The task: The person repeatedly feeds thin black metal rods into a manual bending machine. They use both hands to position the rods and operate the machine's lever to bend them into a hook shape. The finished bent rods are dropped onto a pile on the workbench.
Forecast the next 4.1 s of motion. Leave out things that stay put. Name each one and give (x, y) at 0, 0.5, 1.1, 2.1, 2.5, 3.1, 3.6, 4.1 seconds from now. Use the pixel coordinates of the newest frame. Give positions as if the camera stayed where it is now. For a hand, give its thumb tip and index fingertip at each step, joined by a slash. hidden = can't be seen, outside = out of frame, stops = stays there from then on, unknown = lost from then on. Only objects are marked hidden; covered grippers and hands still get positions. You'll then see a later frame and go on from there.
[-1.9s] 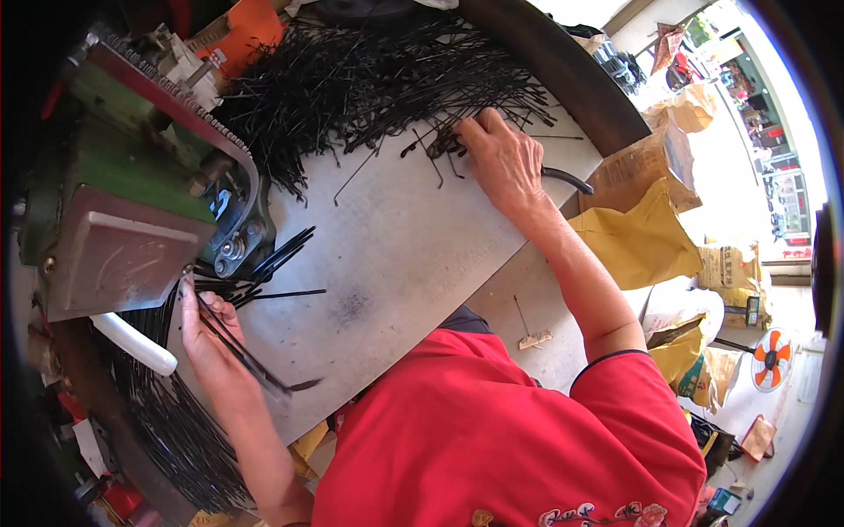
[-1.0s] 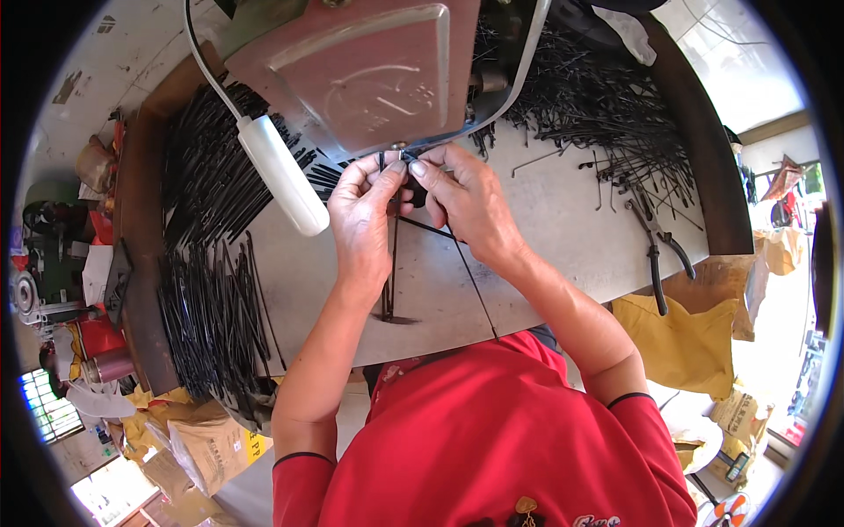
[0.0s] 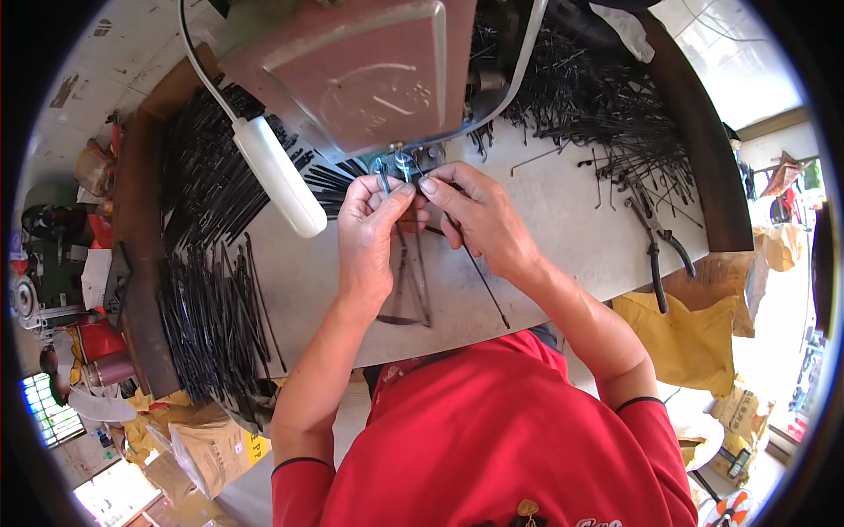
folded black metal rib assembly: (410, 253) (423, 255) (433, 245) (428, 240) (424, 246) (264, 313) hidden hidden
thin black wire rod: (466, 248) (470, 251) (472, 241) (464, 240) (468, 250) (287, 327) hidden hidden
short black metal strut: (427, 229) (427, 229) (427, 229) (427, 229) (427, 229) (427, 229) (434, 229) (413, 262)
left hand: (403, 179)/(395, 186) (410, 181)/(396, 188) (411, 169)/(395, 175) (405, 168)/(390, 176) (398, 167)/(380, 172) (251, 260)/(236, 241) (412, 235)/(421, 223) (414, 246)/(412, 232)
right hand: (431, 183)/(428, 195) (435, 185)/(425, 196) (430, 172)/(423, 184) (425, 171)/(415, 183) (420, 173)/(413, 185) (570, 186)/(577, 186) (568, 226)/(574, 225) (566, 214)/(568, 208)

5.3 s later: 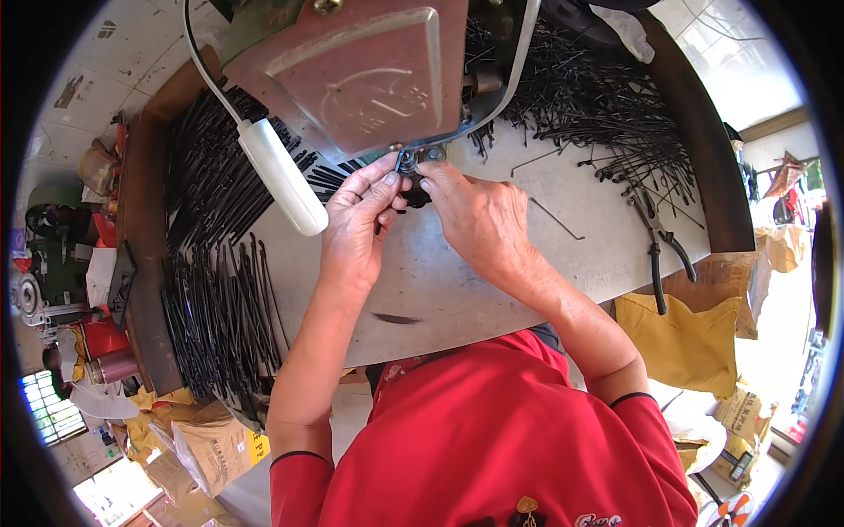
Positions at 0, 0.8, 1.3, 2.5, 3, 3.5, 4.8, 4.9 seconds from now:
short black metal strut: (385, 198) (377, 177) (430, 220) (473, 262) (459, 210) (434, 197) stops
long black metal rib: hidden hidden hidden hidden (343, 192) (395, 240) (407, 239) (410, 239)
left hand: (395, 175)/(396, 158) (393, 175)/(391, 161) (428, 239)/(415, 210) (286, 188)/(290, 182) (353, 183)/(346, 159) (395, 178)/(393, 159) (403, 182)/(398, 161) (402, 182)/(397, 160)
right hand: (444, 191)/(439, 176) (433, 184)/(430, 176) (465, 208)/(455, 199) (465, 261)/(463, 251) (451, 198)/(439, 199) (427, 181)/(418, 181) stops

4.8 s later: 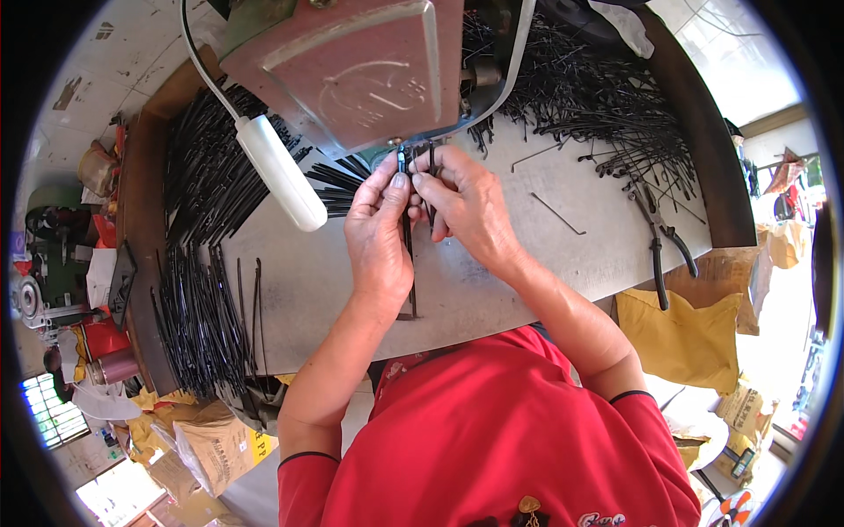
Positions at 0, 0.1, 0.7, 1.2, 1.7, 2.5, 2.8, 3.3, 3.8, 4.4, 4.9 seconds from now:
short black metal strut: (431, 188) (432, 189) (432, 190) (439, 189) (442, 188) (442, 170) (447, 144) (455, 148) (462, 154) (457, 154) (464, 146)
long black metal rib: (407, 235) (410, 235) (408, 236) (377, 247) (404, 243) (402, 215) (349, 172) stops
left hand: (403, 178)/(397, 157) (402, 177)/(396, 156) (400, 179)/(397, 158) (393, 177)/(389, 168) (399, 195)/(396, 185) (387, 222)/(381, 196) (347, 173)/(336, 166) (347, 169)/(347, 166) (354, 171)/(354, 170) (355, 171)/(357, 168) (361, 164)/(353, 164)
right hand: (422, 177)/(419, 176) (422, 179)/(420, 177) (422, 175)/(422, 179) (422, 169)/(422, 181) (421, 168)/(418, 177) (440, 169)/(437, 171) (464, 135)/(451, 143) (475, 142)/(460, 145) (481, 150)/(465, 148) (472, 150)/(461, 147) (480, 142)/(465, 140)

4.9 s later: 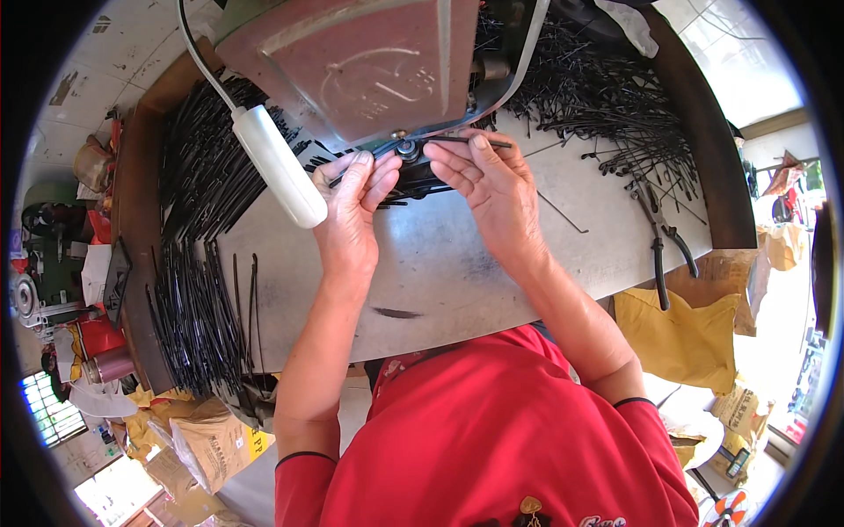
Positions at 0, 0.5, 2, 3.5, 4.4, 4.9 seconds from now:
short black metal strut: (467, 141) (465, 144) (466, 146) (449, 139) hidden hidden
long black metal rib: (348, 169) (347, 177) (350, 174) (333, 158) (367, 272) (393, 250)
left hand: (360, 158)/(352, 159) (356, 168)/(347, 167) (355, 165)/(349, 166) (339, 153)/(326, 145) (339, 181)/(341, 192) (396, 167)/(397, 159)
right hand: (483, 137)/(468, 136) (483, 140)/(467, 138) (481, 142)/(465, 140) (475, 114)/(456, 124) (601, 145)/(604, 138) (445, 182)/(445, 184)

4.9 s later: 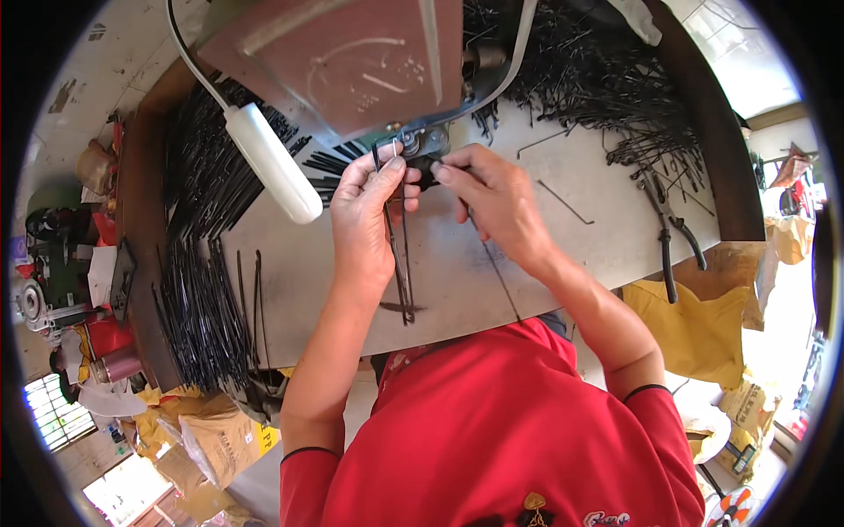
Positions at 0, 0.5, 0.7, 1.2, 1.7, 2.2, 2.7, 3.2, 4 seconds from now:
thin black wire rod: (481, 240) (460, 234) (460, 234) (473, 229) (469, 237) (465, 233) (464, 232) (464, 238) (468, 231)
right hand: (447, 174)/(447, 176) (422, 150)/(419, 157) (420, 149)/(415, 155) (419, 141)/(412, 150) (429, 164)/(427, 172) (420, 150)/(412, 156) stops

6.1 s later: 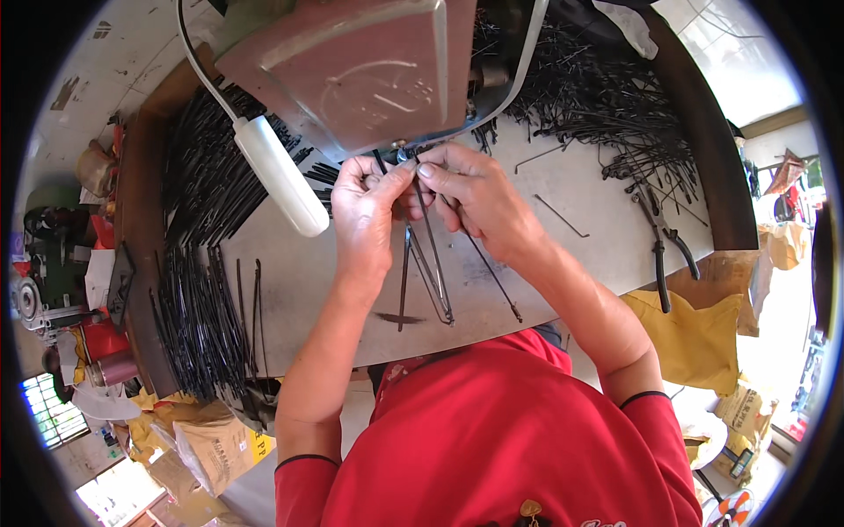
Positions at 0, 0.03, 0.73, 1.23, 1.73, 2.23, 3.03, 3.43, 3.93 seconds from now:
long black metal rib: (419, 248) (419, 247) (381, 280) hidden hidden hidden hidden hidden hidden
thin black wire rod: (472, 242) (472, 242) (455, 262) hidden hidden hidden hidden hidden hidden
short black metal strut: hidden hidden hidden hidden (365, 232) (384, 185) (386, 194) stops
left hand: (409, 162)/(390, 171) (409, 163)/(389, 172) (372, 198)/(358, 204) (341, 236)/(339, 221) (365, 235)/(361, 236) (383, 178)/(385, 159) (394, 175)/(394, 156) stops
right hand: (430, 170)/(419, 178) (430, 171)/(418, 178) (431, 208)/(419, 209) (582, 220)/(586, 218) (554, 214)/(550, 209) (439, 187)/(427, 183) (451, 187)/(450, 177) (460, 195)/(452, 182) (444, 187)/(446, 176)

